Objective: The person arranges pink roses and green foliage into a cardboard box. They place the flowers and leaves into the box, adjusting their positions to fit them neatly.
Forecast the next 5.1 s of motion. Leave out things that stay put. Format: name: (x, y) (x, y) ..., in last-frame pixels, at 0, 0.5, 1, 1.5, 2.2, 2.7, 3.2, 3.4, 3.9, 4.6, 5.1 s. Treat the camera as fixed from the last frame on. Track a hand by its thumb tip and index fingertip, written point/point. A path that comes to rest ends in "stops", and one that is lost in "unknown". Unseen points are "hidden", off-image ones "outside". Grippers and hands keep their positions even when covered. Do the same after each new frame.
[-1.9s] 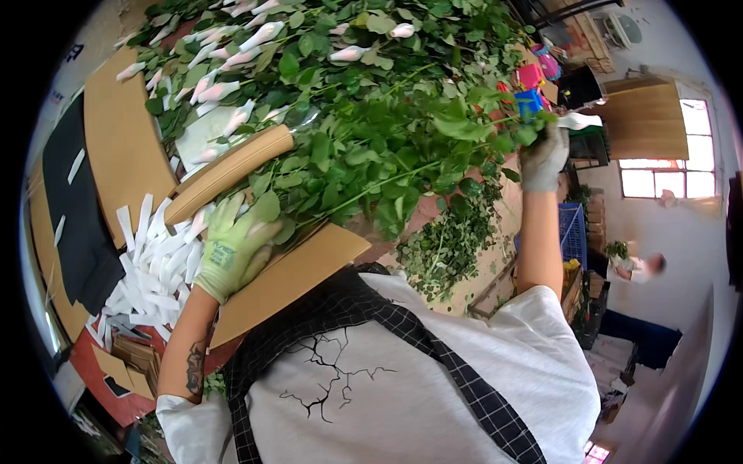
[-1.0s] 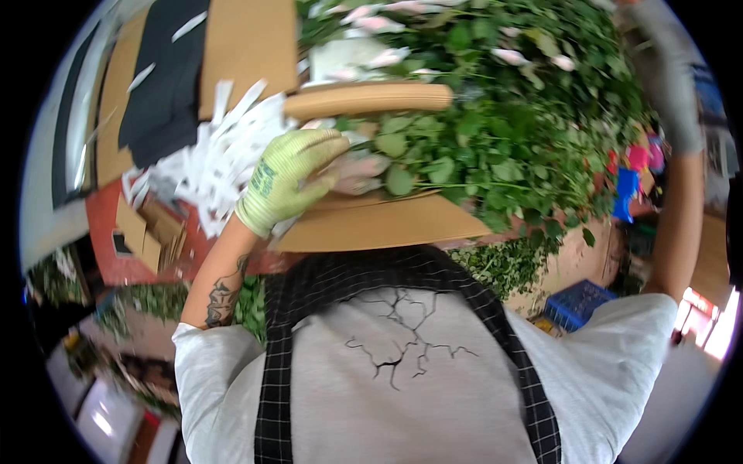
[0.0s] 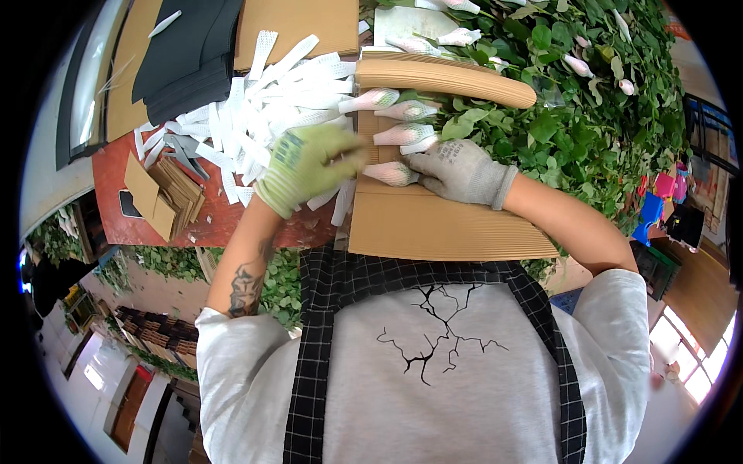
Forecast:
pink rose: (419, 145) (419, 145) (416, 155) (392, 155) (393, 152) hidden hidden hidden hidden (391, 153) hidden
left hand: (366, 157)/(367, 142) (362, 176)/(351, 169) (388, 194)/(400, 176) (392, 198)/(389, 192) (364, 157)/(362, 149) (397, 187)/(409, 167) (396, 184)/(405, 164) (395, 186)/(403, 170) (396, 185)/(403, 168) (365, 132)/(375, 118) (404, 174)/(410, 154)
right hand: (425, 180)/(420, 169) (427, 177)/(409, 163) (444, 165)/(440, 152) (422, 160)/(432, 153) (422, 158)/(425, 152) (427, 167)/(425, 156) (443, 141)/(433, 127) (443, 150)/(440, 140) (416, 146)/(423, 132) (425, 137)/(423, 130) (426, 148)/(430, 138)

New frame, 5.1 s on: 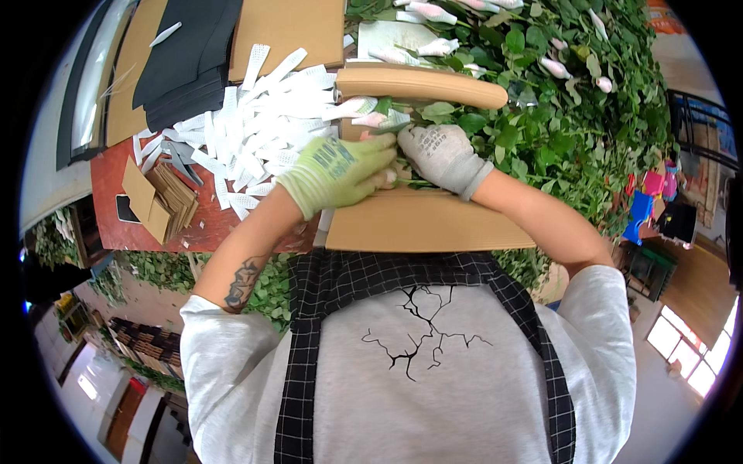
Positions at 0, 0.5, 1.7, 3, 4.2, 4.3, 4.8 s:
pink rose: (381, 119) (373, 121) (364, 123) stops
pink rose: (354, 108) (354, 108) (354, 108) (364, 106) (371, 107) (366, 105) (373, 109)
left hand: (385, 177)/(391, 159) (377, 167)/(386, 150) (383, 175)/(385, 144) (382, 164)/(386, 143) (326, 116)/(338, 105) (321, 113)/(331, 104) (375, 184)/(386, 147)
right hand: (408, 154)/(411, 145) (413, 125)/(402, 111) (406, 115)/(396, 96) (413, 111)/(383, 95) (406, 115)/(387, 96) (401, 111)/(381, 93) (405, 112)/(381, 92)

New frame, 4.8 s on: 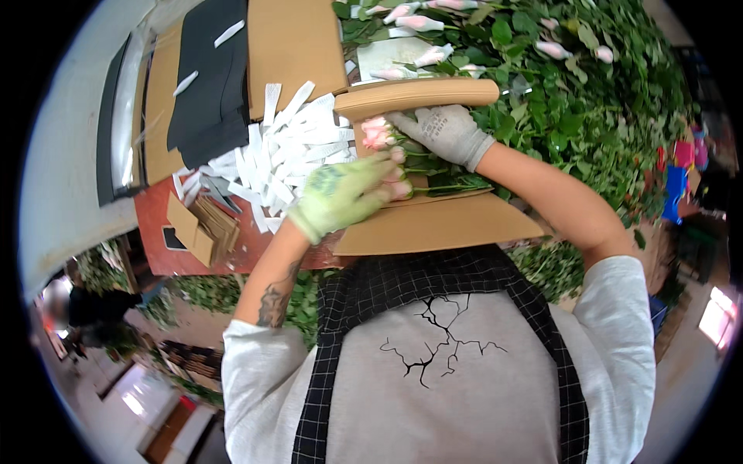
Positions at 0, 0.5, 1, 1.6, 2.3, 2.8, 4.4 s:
left hand: (389, 195)/(396, 159) (400, 188)/(399, 166) (400, 192)/(402, 165) (402, 183)/(401, 153) (406, 185)/(404, 150) (358, 163)/(369, 142) (399, 181)/(405, 160)
right hand: (413, 124)/(386, 109) (414, 137)/(406, 129) (425, 139)/(402, 127) (418, 118)/(397, 100) (420, 121)/(400, 109) (422, 170)/(434, 162) (421, 143)/(419, 128)

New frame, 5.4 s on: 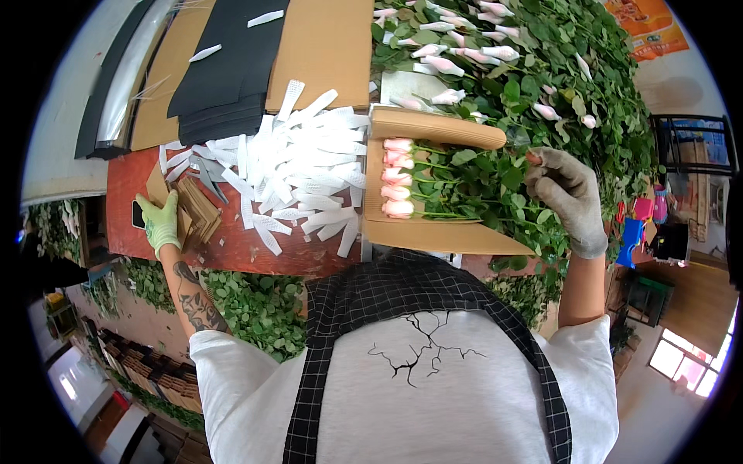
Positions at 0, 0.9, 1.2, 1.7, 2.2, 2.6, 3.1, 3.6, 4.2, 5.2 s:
large corrugated cardboard wrapper: (427, 191) (461, 148) (432, 194) (434, 163) (438, 165) (432, 176) (433, 188) (427, 183) (430, 190) (440, 174)
small cardboard strip: (158, 188) (158, 188) (158, 188) (158, 188) (158, 193) (390, 180) (530, 142) (444, 184) (418, 179) (420, 173)
left hand: (174, 191)/(138, 193) (384, 135)/(379, 89) (365, 214)/(392, 198) (246, 173)/(229, 161) (170, 192)/(141, 212) (356, 195)/(395, 180) (417, 218)/(413, 204) (400, 220)/(406, 211) (407, 246)/(401, 229) (425, 211)/(431, 186)
right hand: (531, 195)/(523, 159) (540, 126)/(530, 93) (535, 246)/(497, 227) (395, 203)/(376, 187) (392, 203)/(373, 185) (392, 210)/(374, 175) (532, 173)/(510, 160) (449, 188)/(445, 187) (427, 189)/(441, 188) (596, 95)/(596, 83)

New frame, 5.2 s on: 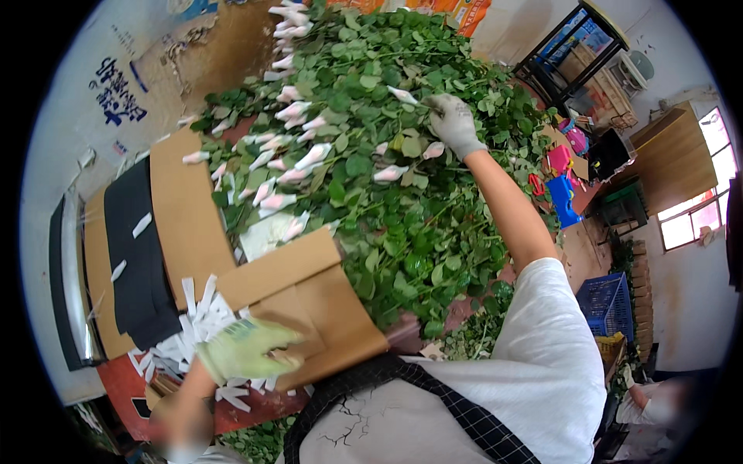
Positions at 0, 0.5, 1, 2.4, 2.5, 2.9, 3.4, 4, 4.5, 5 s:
leafy rose in white net sleeve: (403, 95) (496, 51) hidden hidden hidden hidden hidden hidden hidden hidden
bunch of sleeved roses: (404, 160) (404, 160) (404, 160) (389, 170) (396, 178) (571, 111) hidden hidden hidden hidden
leafy rose in white net sleeve: hidden hidden hidden hidden hidden hidden hidden hidden (326, 197) (314, 182)
large bundle of leafy roses: (360, 104) (360, 104) (360, 104) (400, 115) (407, 109) (383, 99) (367, 116) (381, 113) (375, 101) (365, 116)
left hand: (298, 360)/(300, 331) (324, 164)/(316, 148) (282, 119)/(269, 116) (342, 131)/(339, 110) (348, 127)/(348, 113) (319, 94)/(316, 83) (353, 194)/(361, 143) (332, 90)/(339, 78) (320, 104)/(323, 85) (254, 208)/(255, 197)
right hand: (425, 115)/(420, 102) (511, 70)/(510, 66) outside (434, 161)/(425, 147) (438, 162)/(431, 157) (536, 130)/(547, 118) (439, 8)/outside (369, 203)/(347, 179) (394, 165)/(376, 147) (393, 157)/(372, 143)

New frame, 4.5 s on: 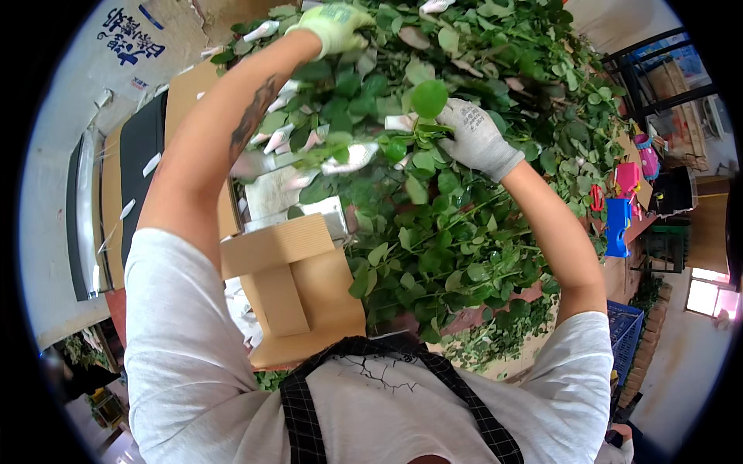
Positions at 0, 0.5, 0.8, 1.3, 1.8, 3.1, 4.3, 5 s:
leafy rose in white net sleeve: (351, 158) (341, 137) (269, 71) outside hidden hidden hidden hidden
small bunch of sleeved roses: (401, 123) (401, 123) (401, 123) (404, 157) (366, 163) (393, 148) (692, 187) (644, 16)
large bundle of leafy roses: (430, 52) (402, 74) (402, 74) (402, 74) (402, 74) (402, 74) outside (416, 7)
left hand: (363, 44)/(371, 22) (267, 157)/(272, 142) (296, 169)/(303, 156) (400, 176)/(393, 161) (375, 158)/(386, 165) (381, 157)/(384, 155) outside unknown
right hand: (443, 136)/(425, 109) (443, 125)/(422, 102) (494, 98)/(476, 67) (580, 81)/(565, 47) (510, 150)/(493, 125) (415, 163)/(400, 139) unknown

